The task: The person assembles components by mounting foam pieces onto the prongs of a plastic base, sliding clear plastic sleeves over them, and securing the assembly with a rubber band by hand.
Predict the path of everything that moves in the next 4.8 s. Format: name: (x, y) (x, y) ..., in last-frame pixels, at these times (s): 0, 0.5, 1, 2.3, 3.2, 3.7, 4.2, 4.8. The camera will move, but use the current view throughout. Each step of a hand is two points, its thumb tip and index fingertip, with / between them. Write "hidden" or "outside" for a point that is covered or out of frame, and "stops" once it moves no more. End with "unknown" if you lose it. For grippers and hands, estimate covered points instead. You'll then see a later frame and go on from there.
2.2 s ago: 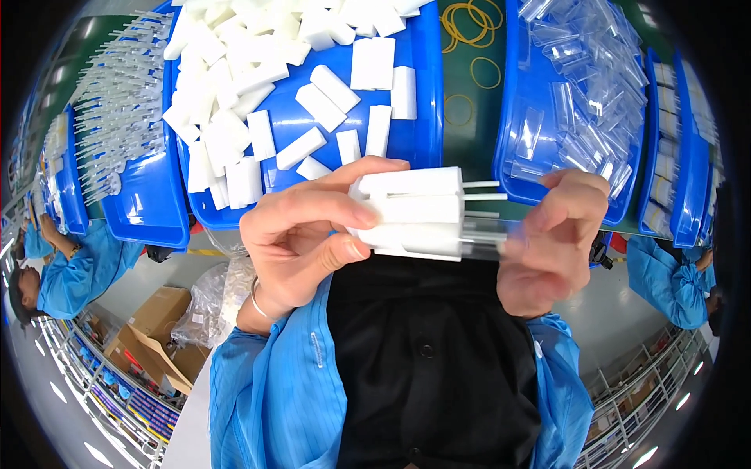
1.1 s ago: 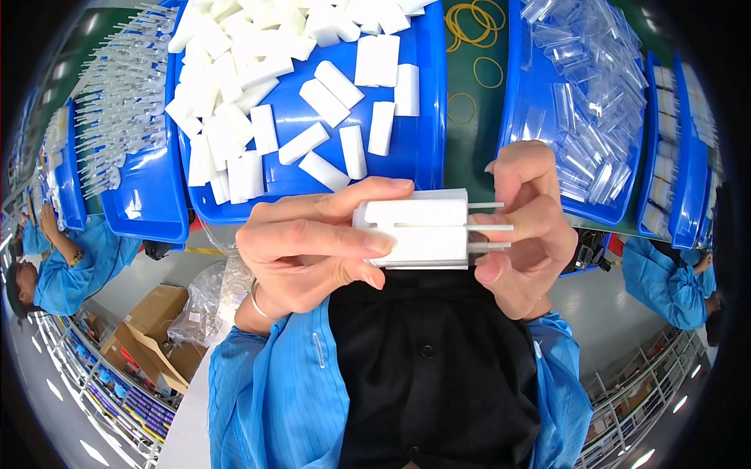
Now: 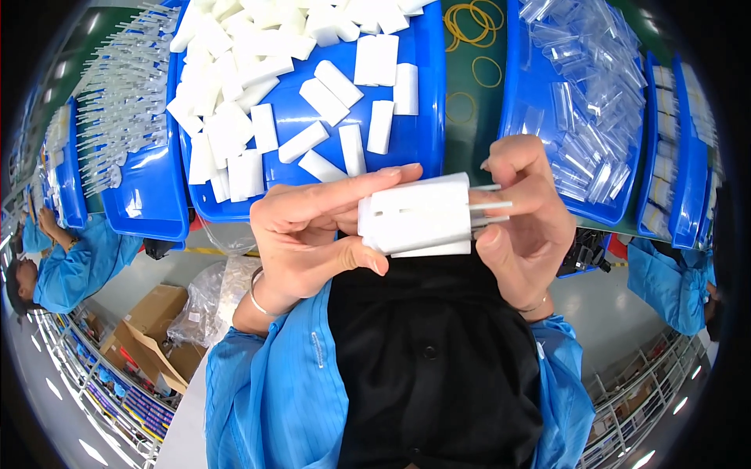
pronged plastic base with white foam pieces: (419, 216) (438, 235) (458, 255) (447, 252) (429, 193) (420, 168) (419, 167) (408, 157)
clear plastic sleeve: hidden hidden hidden hidden (560, 127) (524, 167) (528, 182) (500, 174)
left hand: (396, 271)/(394, 170) (396, 285)/(413, 177) (410, 308)/(443, 203) (403, 302)/(423, 208) (385, 233)/(393, 185) (392, 209)/(391, 156) (389, 207)/(391, 161) (381, 206)/(375, 160)
right hand: (453, 248)/(479, 211) (539, 409)/(545, 370) (499, 429)/(512, 427) (635, 299)/(649, 248) (564, 134)/(570, 127) (565, 165)/(536, 154) (577, 194)/(564, 163) (540, 170)/(533, 144)

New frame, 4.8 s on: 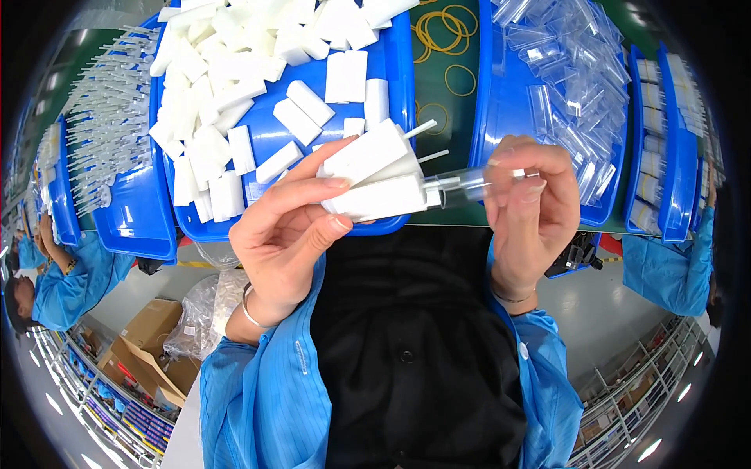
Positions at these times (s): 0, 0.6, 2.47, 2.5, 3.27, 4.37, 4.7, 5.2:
pronged plastic base with white foam pieces: (375, 176) (383, 183) (412, 204) (413, 206) (390, 196) (394, 206) (386, 206) (370, 217)
clear plastic sleeve: (469, 186) (464, 188) (463, 204) (463, 206) (432, 216) (429, 237) (426, 231) hidden
clear plastic sleeve: hidden hidden hidden hidden hidden (533, 112) (543, 132) (456, 226)
left hand: (351, 225)/(343, 181) (362, 224)/(360, 187) (385, 270)/(367, 171) (385, 270)/(367, 172) (359, 257)/(345, 147) (359, 240)/(367, 184) (359, 247)/(359, 197) (352, 263)/(345, 215)
right hand: (511, 180)/(503, 154) (487, 197)/(490, 166) (550, 186)/(399, 99) (550, 188)/(394, 101) (498, 295)/(504, 96) (530, 118)/(539, 107) (562, 139)/(560, 122) (484, 226)/(488, 196)

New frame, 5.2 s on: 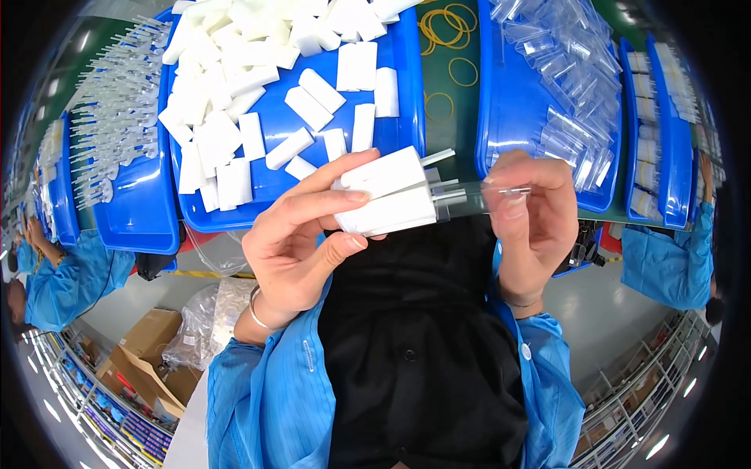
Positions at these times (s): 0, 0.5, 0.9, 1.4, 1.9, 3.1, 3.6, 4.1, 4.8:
pronged plastic base with white foam pieces: (386, 193) (384, 180) (377, 171) (378, 197) (370, 196) (419, 217) (441, 211) (423, 223) (398, 167)
clear plastic sleeve: (472, 200) (471, 191) (463, 184) (448, 216) (427, 218) (488, 217) hidden hidden hidden
left hand: (368, 242)/(361, 191) (368, 221)/(359, 184) (364, 216)/(354, 180) (395, 247)/(387, 215) (389, 232)/(386, 207) (395, 285)/(371, 207) (390, 288)/(351, 202) (380, 293)/(315, 222) (370, 236)/(306, 139)
right hand: (499, 199)/(501, 170) (498, 201)/(502, 172) (494, 188)/(491, 165) (462, 237)/(478, 207) (459, 230)/(472, 203) (577, 213)/(406, 108) (543, 219)/(440, 100) (555, 248)/(388, 147) (477, 178)/(388, 113)

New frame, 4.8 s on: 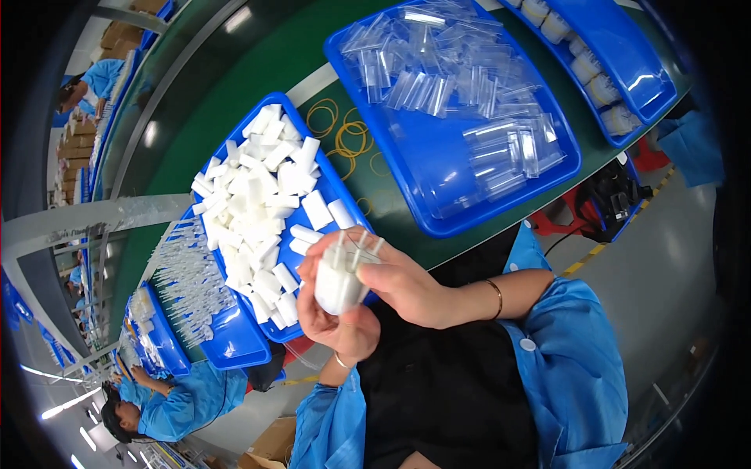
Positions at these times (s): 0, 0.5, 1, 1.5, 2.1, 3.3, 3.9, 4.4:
pronged plastic base with white foam pieces: (341, 277) (321, 284) (371, 277) (369, 276) (360, 275) (345, 278) (362, 274) (378, 273)
clear plastic sleeve: hidden hidden (520, 159) (411, 250) (392, 264) (377, 287) (389, 268) (401, 261)
left hand: (349, 317)/(301, 278) (287, 309)/(293, 267) (349, 309)/(340, 279) (369, 314)/(344, 291) (356, 306)/(336, 287) (370, 301)/(353, 291) (359, 304)/(353, 290) (381, 311)/(349, 260)
right hand: (359, 272)/(320, 253) (514, 142)/(507, 126) (497, 154)/(488, 129) (427, 245)/(426, 231) (396, 268)/(400, 253) (397, 280)/(391, 273) (402, 254)/(402, 242) (423, 239)/(391, 236)

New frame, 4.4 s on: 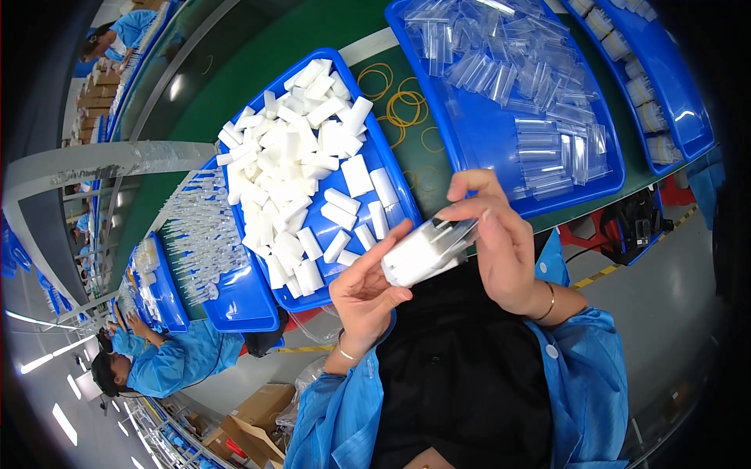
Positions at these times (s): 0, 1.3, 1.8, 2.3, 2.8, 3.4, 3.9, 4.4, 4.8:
pronged plastic base with white foam pieces: (420, 252) (396, 259) (391, 269) (395, 282) (397, 258) (383, 255) (399, 249) (395, 254) (384, 248)
clear plastic sleeve: (451, 243) (419, 262) hidden hidden hidden hidden hidden hidden hidden
clear plastic sleeve: hidden hidden hidden hidden hidden hidden (486, 203) (448, 238) (427, 250)
left hand: (413, 294)/(386, 234) (403, 311)/(347, 257) (408, 299)/(351, 265) (417, 315)/(351, 281) (395, 314)/(345, 243) (346, 288)/(361, 230) (382, 286)/(375, 250) (391, 297)/(376, 263) (377, 292)/(364, 261)
right hand: (478, 224)/(443, 214) (452, 229)/(395, 167) (446, 244)/(363, 201) (434, 276)/(363, 219) (432, 240)/(387, 194) (509, 117)/(500, 85) (512, 200)/(506, 182) (468, 241)/(463, 218) (448, 251)/(446, 232)

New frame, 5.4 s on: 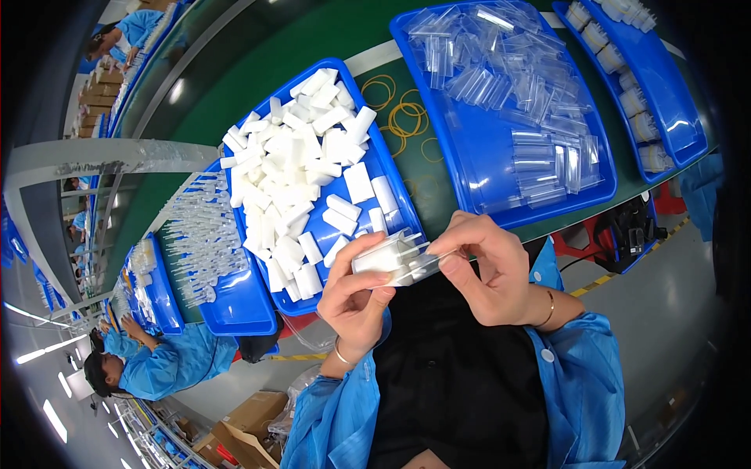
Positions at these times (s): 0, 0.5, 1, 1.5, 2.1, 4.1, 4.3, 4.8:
pronged plastic base with white foam pieces: (385, 260) (382, 255) (405, 258) (416, 256) (421, 279) (369, 298) (382, 296) (388, 294)
clear plastic sleeve: (422, 266) (411, 265) (429, 257) (444, 247) hidden hidden hidden hidden
yellow rubber band: hidden hidden hidden hidden hidden hidden (405, 113) (417, 245)
left hand: (395, 285)/(387, 274) (390, 280)/(382, 271) (398, 298)/(375, 260) (406, 297)/(376, 250) (426, 317)/(383, 267) (414, 328)/(393, 296) (425, 328)/(407, 288) (431, 326)/(413, 295)
right hand: (441, 263)/(440, 249) (435, 261)/(433, 248) (442, 249)/(443, 235) (491, 224)/(423, 187) (481, 268)/(407, 201) (416, 131)/(412, 122) (405, 96)/(411, 101) (428, 227)/(413, 237)

